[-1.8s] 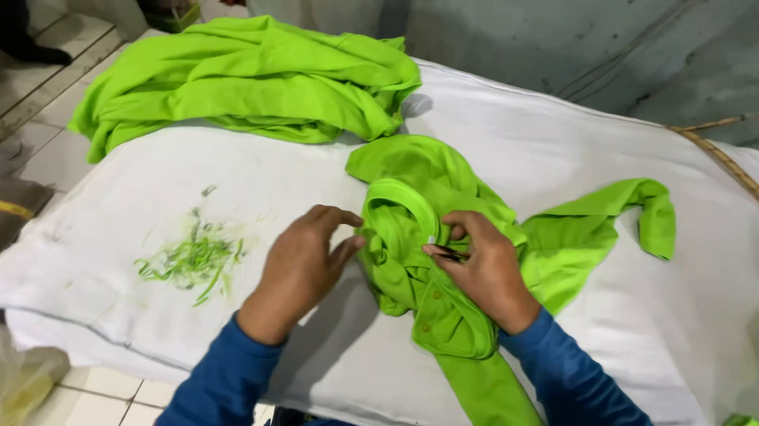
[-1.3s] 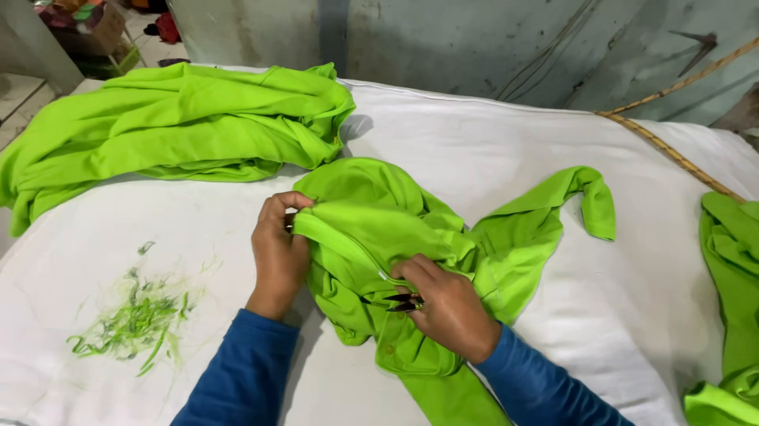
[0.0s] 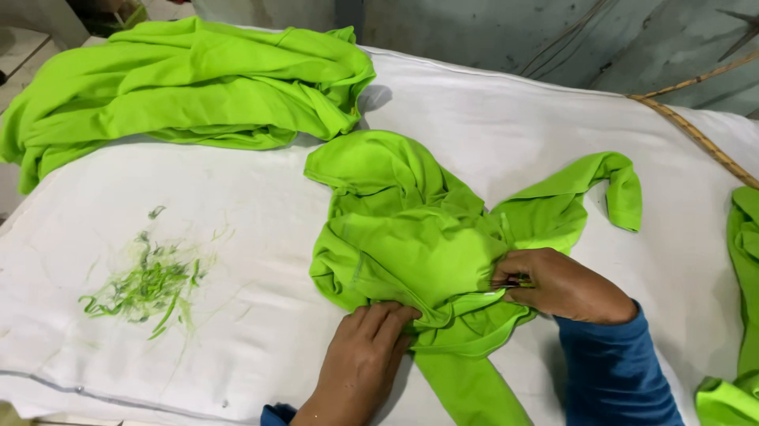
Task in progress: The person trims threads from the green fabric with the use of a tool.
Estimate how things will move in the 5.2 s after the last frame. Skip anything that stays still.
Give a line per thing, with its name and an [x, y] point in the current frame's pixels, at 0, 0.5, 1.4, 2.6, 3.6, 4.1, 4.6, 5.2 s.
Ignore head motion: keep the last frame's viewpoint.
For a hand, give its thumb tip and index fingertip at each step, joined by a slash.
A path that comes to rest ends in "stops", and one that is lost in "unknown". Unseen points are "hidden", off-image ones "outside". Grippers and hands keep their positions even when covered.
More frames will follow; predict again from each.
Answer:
green long-sleeved polo shirt: [415, 248] [423, 246] [496, 213] [495, 216] [474, 216] [463, 217] [462, 226] [460, 217]
small thread snips: [512, 282] [519, 280] [527, 215] [552, 222] [552, 221] [549, 218] [558, 213] [565, 216]
left hand: [409, 332]/[415, 310] [409, 325]/[418, 312] [505, 253]/[494, 221] [503, 224]/[500, 231] [512, 228]/[509, 226] [485, 204]/[491, 221] [423, 251]/[449, 215] [505, 231]/[508, 218]
right hand: [506, 296]/[494, 292] [507, 293]/[501, 289] [519, 216]/[512, 202] [530, 224]/[520, 226] [528, 223]/[522, 227] [528, 224]/[518, 220] [525, 215]/[523, 201] [529, 217]/[528, 206]

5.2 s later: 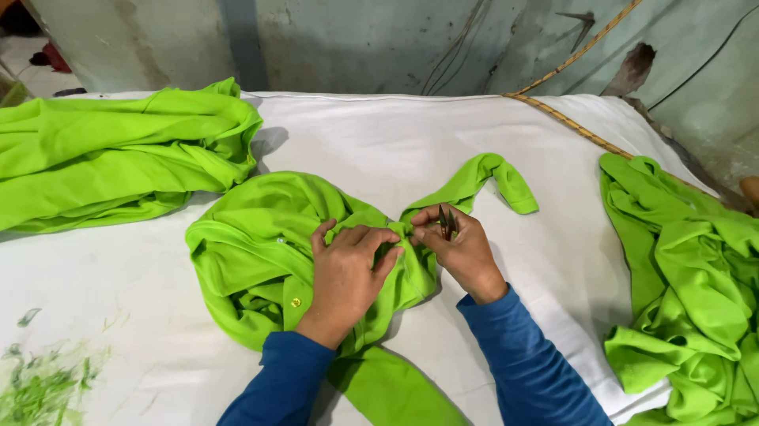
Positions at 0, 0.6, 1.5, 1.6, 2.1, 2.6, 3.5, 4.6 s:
green long-sleeved polo shirt: [318, 258] [333, 255] [255, 311] [255, 311] [255, 311] [310, 269] [375, 250] [381, 251]
small thread snips: [447, 222] [437, 237] [423, 256] [429, 249] [404, 276] [399, 283] [476, 230] [465, 233]
left hand: [396, 251]/[394, 238] [372, 239]/[377, 243] [313, 266]/[316, 267] [235, 282]/[232, 278] outside [335, 293]/[359, 232] [406, 263]/[412, 250] [380, 220]/[393, 226]
right hand: [418, 231]/[415, 220] [416, 244]/[421, 210] [409, 257]/[410, 247] [414, 250]/[414, 243] [373, 273]/[379, 268] [378, 288]/[377, 278] [446, 238]/[437, 231] [432, 233]/[418, 226]

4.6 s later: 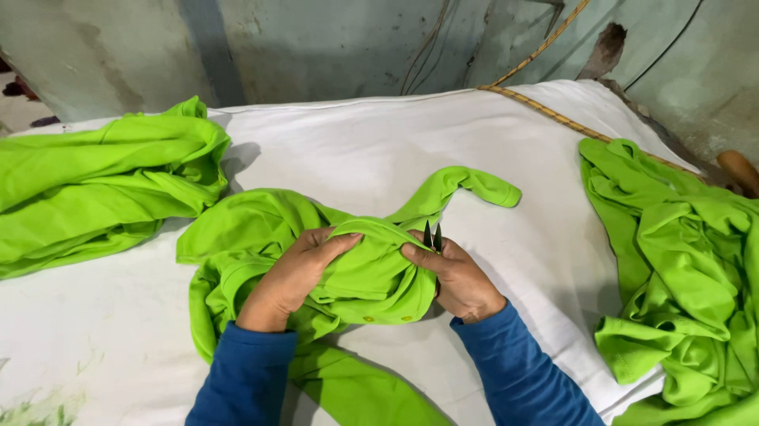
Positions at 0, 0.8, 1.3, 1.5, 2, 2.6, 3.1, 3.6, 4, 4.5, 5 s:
green long-sleeved polo shirt: [338, 272] [319, 271] [296, 285] [286, 295] [328, 261] [326, 266] [322, 262] [321, 268] [324, 268] [310, 279] [311, 281]
small thread snips: [433, 240] [482, 220] [439, 252] [359, 241] [427, 160] [399, 237] [423, 210] [398, 243] [394, 250] [392, 248] [388, 255]
left hand: [350, 233]/[365, 237] [289, 235]/[285, 221] [268, 224]/[290, 232] [314, 234]/[333, 214] [309, 232]/[312, 203] [324, 234]/[327, 214] [283, 222]/[310, 215] [280, 222]/[312, 232] [304, 219]/[314, 229] [339, 264]/[337, 251] [321, 261]/[323, 261]
right hand: [399, 243]/[385, 237] [457, 206]/[431, 199] [405, 230]/[414, 203] [315, 266]/[324, 205] [405, 145]/[400, 125] [365, 241]/[372, 232] [394, 210]/[393, 204] [378, 236]/[362, 264] [357, 253]/[364, 255] [352, 251]/[360, 255] [345, 257]/[353, 260]

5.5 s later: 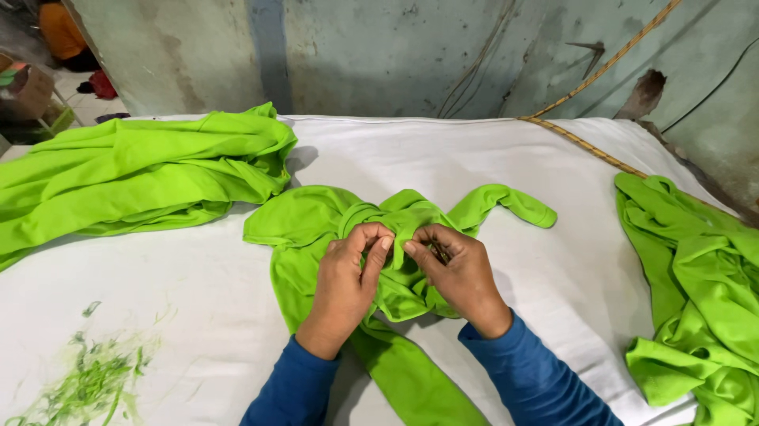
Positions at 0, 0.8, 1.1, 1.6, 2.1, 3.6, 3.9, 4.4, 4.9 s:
small thread snips: [436, 250] [389, 236] [383, 238] [455, 205] [418, 268] [447, 253] [446, 251] [440, 256] [401, 247]
left hand: [386, 239]/[389, 237] [377, 236]/[374, 233] [375, 236]/[371, 235] [219, 247]/[219, 243] [308, 258]/[283, 233] [392, 250]/[331, 204] [412, 259]/[411, 246] [387, 242]/[391, 245] [381, 241]/[383, 245]
right hand: [410, 245]/[411, 246] [401, 236]/[399, 230] [393, 233]/[395, 236] [452, 213]/[450, 197] [407, 261]/[396, 250] [412, 258]/[423, 260] [415, 254]/[411, 257] [408, 259]/[410, 250] [409, 254]/[406, 244]

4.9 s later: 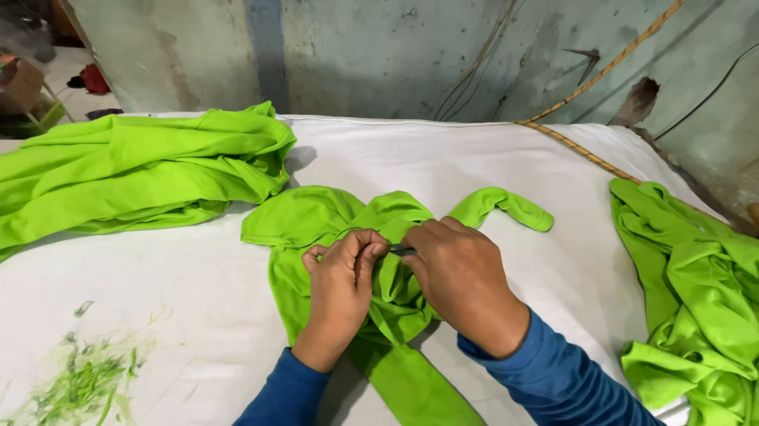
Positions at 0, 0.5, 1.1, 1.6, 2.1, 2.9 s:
small thread snips: [403, 250] [391, 253] [391, 258] [404, 244] [554, 262] [574, 275]
left hand: [381, 242]/[384, 247] [380, 245]/[380, 248] [373, 246]/[375, 250] [341, 237]/[342, 243] [103, 395]/[63, 369] [414, 251]/[396, 233]
right hand: [409, 256]/[407, 247] [404, 256]/[401, 250] [402, 262]/[399, 253] [406, 249]/[404, 237] [542, 269]/[547, 261] [478, 259]/[481, 246]

